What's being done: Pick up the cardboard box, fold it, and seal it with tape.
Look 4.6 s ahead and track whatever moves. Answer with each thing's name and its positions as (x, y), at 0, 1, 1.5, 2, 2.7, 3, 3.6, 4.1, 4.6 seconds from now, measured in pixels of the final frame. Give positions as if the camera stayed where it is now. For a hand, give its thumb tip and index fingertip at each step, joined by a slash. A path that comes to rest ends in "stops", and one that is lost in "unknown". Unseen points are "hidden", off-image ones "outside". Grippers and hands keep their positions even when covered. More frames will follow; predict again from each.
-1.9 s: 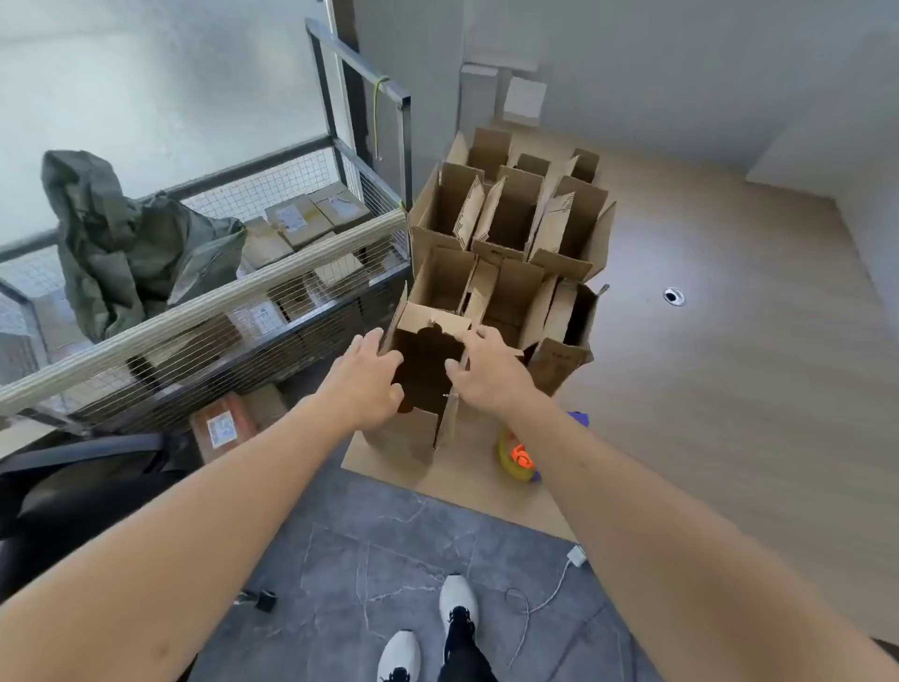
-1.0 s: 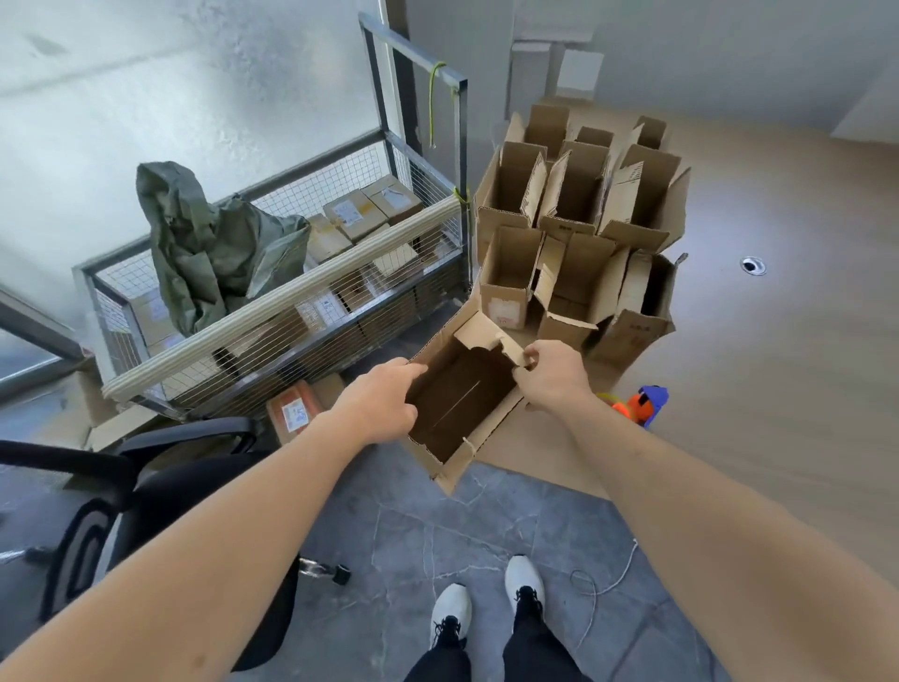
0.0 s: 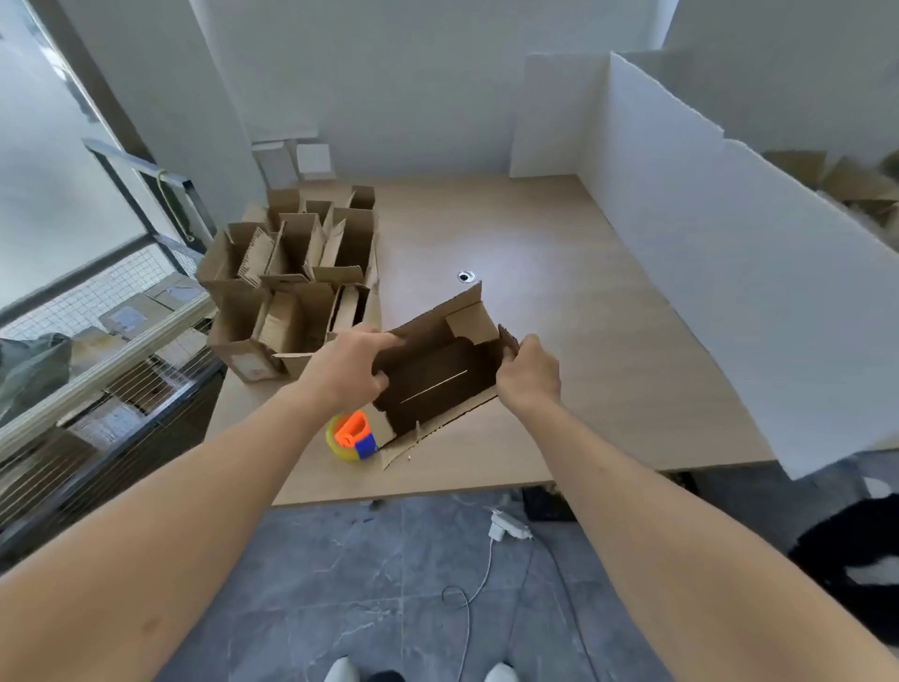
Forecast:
small brown cardboard box: (435, 377) (494, 352) (496, 356) (487, 362) (465, 364) (466, 363) (478, 368) (492, 372) (496, 370)
blue and orange tape dispenser: (354, 435) (354, 435) (354, 435) (354, 435) (368, 416) (369, 395) (449, 339) (465, 352) (472, 359)
left hand: (380, 376)/(400, 338) (460, 357)/(480, 343) (470, 360)/(477, 342) (463, 375)/(472, 355) (382, 438)/(376, 403) (376, 424)/(365, 379) (431, 362)/(458, 326) (437, 366)/(481, 343) (461, 379)/(486, 347)
right hand: (515, 347)/(521, 353) (530, 336)/(534, 352) (540, 328)/(545, 351) (486, 368)/(492, 344) (474, 369)/(481, 349) (474, 370)/(480, 350) (494, 369)/(496, 347) (512, 352)/(502, 332) (505, 348)/(502, 349)

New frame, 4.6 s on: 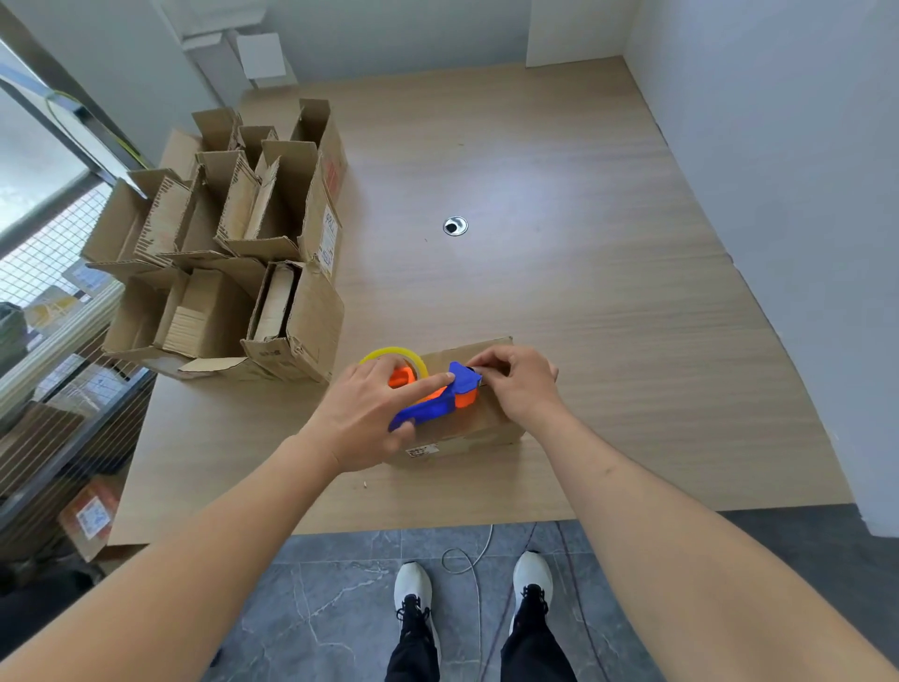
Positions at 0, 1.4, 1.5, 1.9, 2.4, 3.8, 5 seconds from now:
small brown cardboard box: (458, 405) (471, 401) (471, 401) (471, 401) (462, 399) (431, 416) (441, 422)
blue and orange tape dispenser: (424, 389) (438, 395) (439, 393) (440, 395) (435, 395) (379, 422) (334, 444)
left hand: (406, 421)/(443, 373) (430, 413)/(454, 376) (430, 413)/(454, 377) (431, 415)/(454, 379) (433, 413)/(457, 377) (396, 403)/(424, 378) (353, 427)/(380, 402)
right hand: (477, 365)/(470, 368) (548, 365)/(546, 371) (543, 369)/(542, 375) (522, 377)/(532, 375) (506, 373)/(525, 366) (508, 381)/(512, 376) (436, 382)/(492, 347)

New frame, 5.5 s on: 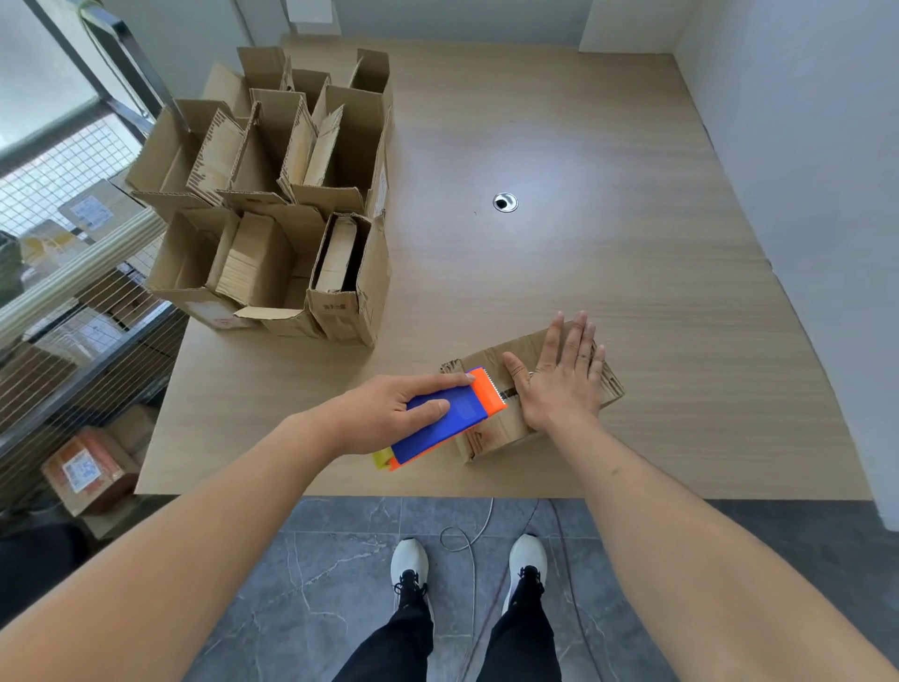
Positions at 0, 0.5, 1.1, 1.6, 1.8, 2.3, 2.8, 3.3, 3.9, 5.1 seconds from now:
small brown cardboard box: (528, 392) (528, 394) (528, 392) (530, 391) (530, 390) (531, 380) (534, 377) (549, 362) (505, 346) (508, 334)
blue and orange tape dispenser: (442, 419) (438, 420) (367, 449) (404, 443) (405, 444) (410, 441) (385, 424) (404, 391) (430, 359) (439, 368)
left hand: (448, 398)/(473, 374) (444, 398)/(469, 374) (374, 431)/(402, 406) (413, 426)/(438, 402) (417, 426)/(441, 399) (415, 413)/(438, 391) (385, 410)/(407, 380) (399, 380)/(419, 342) (416, 362)/(439, 317) (409, 383)/(459, 341)
right hand: (510, 352)/(565, 316) (512, 353)/(565, 318) (511, 353)/(565, 316) (488, 371)/(520, 345) (454, 409)/(520, 343) (464, 396)/(521, 335) (460, 403)/(517, 333) (495, 412)/(562, 361) (514, 412)/(512, 347) (504, 340)/(490, 327)

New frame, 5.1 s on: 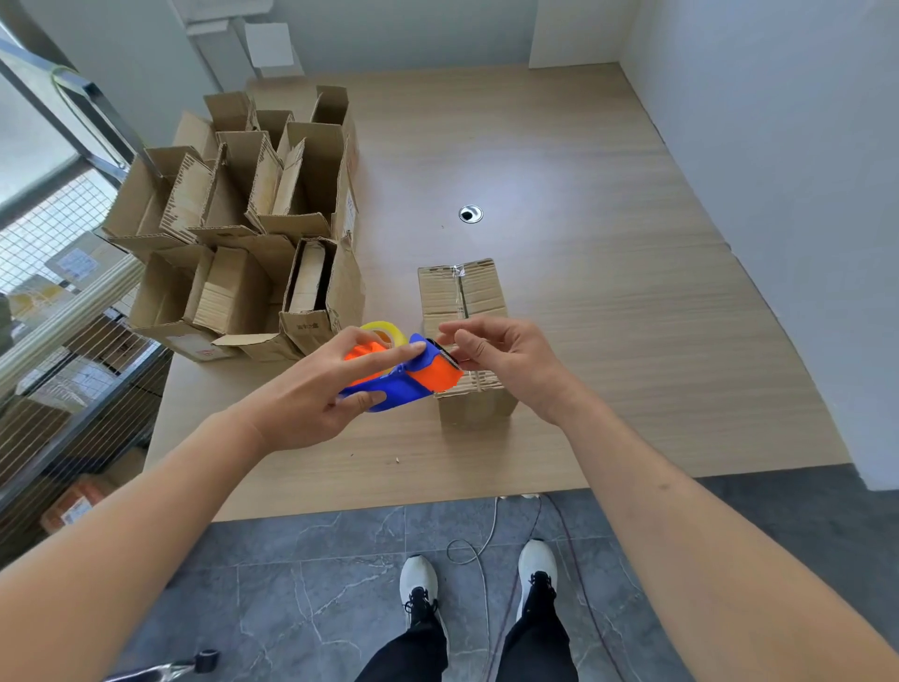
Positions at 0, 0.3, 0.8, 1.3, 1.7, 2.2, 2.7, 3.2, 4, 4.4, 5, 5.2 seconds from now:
small brown cardboard box: (466, 335) (466, 335) (466, 335) (466, 335) (466, 335) (476, 328) (480, 317) (476, 316) (488, 323) (494, 332) (498, 329) (477, 322)
blue and orange tape dispenser: (400, 370) (410, 370) (432, 408) (389, 407) (391, 400) (397, 397) (412, 391) (387, 398) (394, 353) (389, 336) (389, 340) (390, 343)
left hand: (375, 388)/(415, 342) (385, 390)/(428, 344) (435, 409)/(459, 355) (392, 403)/(418, 360) (396, 396)/(421, 357) (403, 393)/(426, 353) (415, 389)/(431, 349) (396, 384)/(409, 350) (393, 357)/(398, 308) (383, 356)/(389, 290) (385, 373)/(391, 296) (382, 378)/(394, 298)
right hand: (460, 338)/(448, 328) (464, 346)/(461, 337) (503, 375)/(504, 382) (540, 376)/(537, 380) (527, 380)/(529, 380) (498, 391)/(505, 380) (476, 385)/(481, 342) (454, 375)/(470, 339) (490, 394)/(491, 314) (485, 377)/(472, 336) (466, 397)/(461, 321) (495, 386)/(446, 327)

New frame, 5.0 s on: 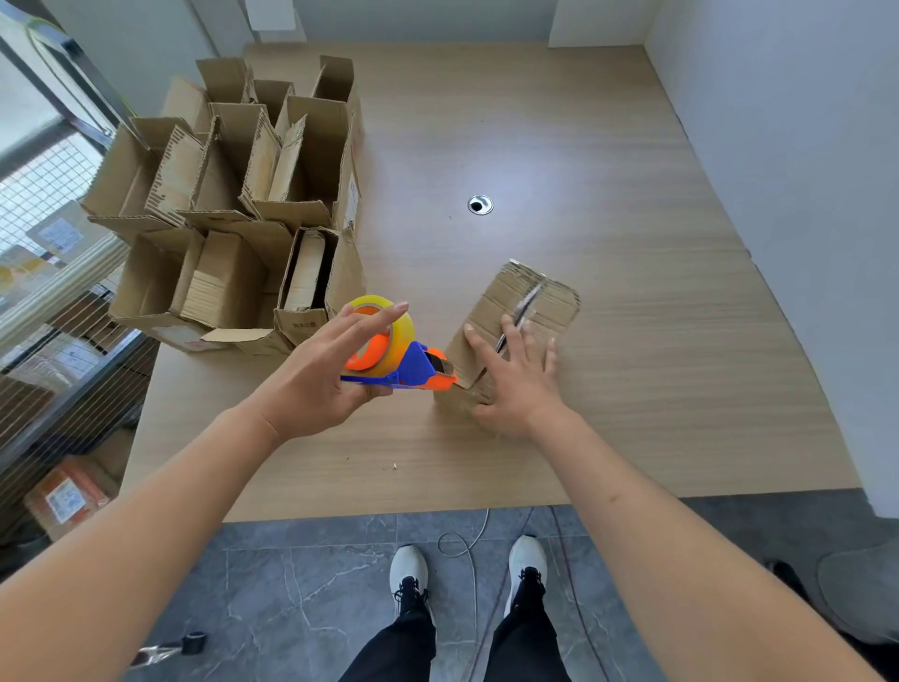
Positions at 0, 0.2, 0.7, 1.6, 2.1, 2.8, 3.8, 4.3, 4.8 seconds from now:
small brown cardboard box: (508, 337) (487, 329) (486, 332) (486, 332) (486, 332) (486, 332) (486, 332) (481, 320) (483, 317)
blue and orange tape dispenser: (393, 352) (395, 355) (390, 363) (414, 405) (436, 430) (393, 411) (406, 407) (420, 409) (410, 405)
left hand: (388, 386)/(398, 304) (384, 391)/(401, 307) (387, 397)/(404, 312) (396, 430)/(440, 359) (422, 439)/(458, 369) (380, 405)/(423, 366) (402, 399)/(442, 363) (413, 404)/(448, 364) (405, 403)/(435, 359)
right hand: (471, 408)/(469, 327) (503, 400)/(453, 333) (448, 395)/(450, 366) (471, 401)/(478, 391) (496, 404)/(493, 409) (568, 387)/(563, 391) (531, 381)/(530, 368) (490, 398)/(512, 380) (478, 370)/(496, 327)

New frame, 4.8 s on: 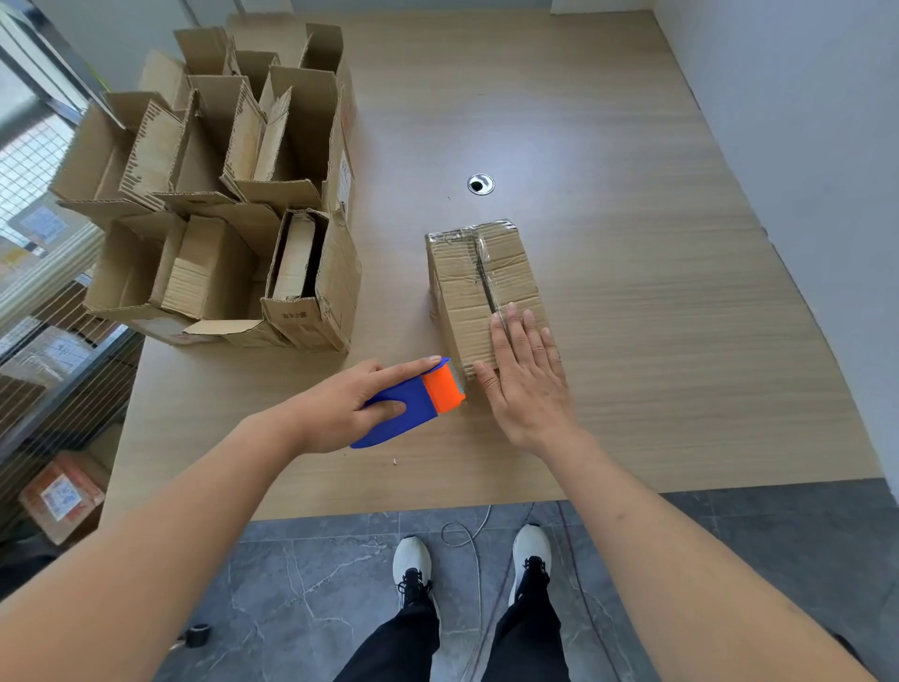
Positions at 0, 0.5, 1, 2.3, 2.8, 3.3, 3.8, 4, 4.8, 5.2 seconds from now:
small brown cardboard box: (486, 304) (486, 304) (488, 306) (490, 303) (501, 300) (502, 299) (502, 302) (541, 303) (552, 288) (563, 307)
blue and orange tape dispenser: (409, 402) (391, 404) (388, 409) (363, 400) stops
left hand: (403, 399)/(435, 351) (400, 390)/(426, 344) (406, 378)/(418, 354) (454, 358)/(464, 328) (476, 376)/(490, 359) (488, 371)/(492, 360) (499, 392)/(512, 364) (500, 370)/(552, 347) (522, 339)/(524, 290) (511, 349)/(537, 308)
right hand: (481, 362)/(500, 314) (463, 370)/(501, 312) (464, 370)/(498, 312) (458, 403)/(515, 299) (538, 354)/(536, 355) (557, 360)/(558, 330) (554, 359)/(564, 325) (562, 358)/(587, 325) (586, 354)/(587, 292) (573, 341)/(590, 278)

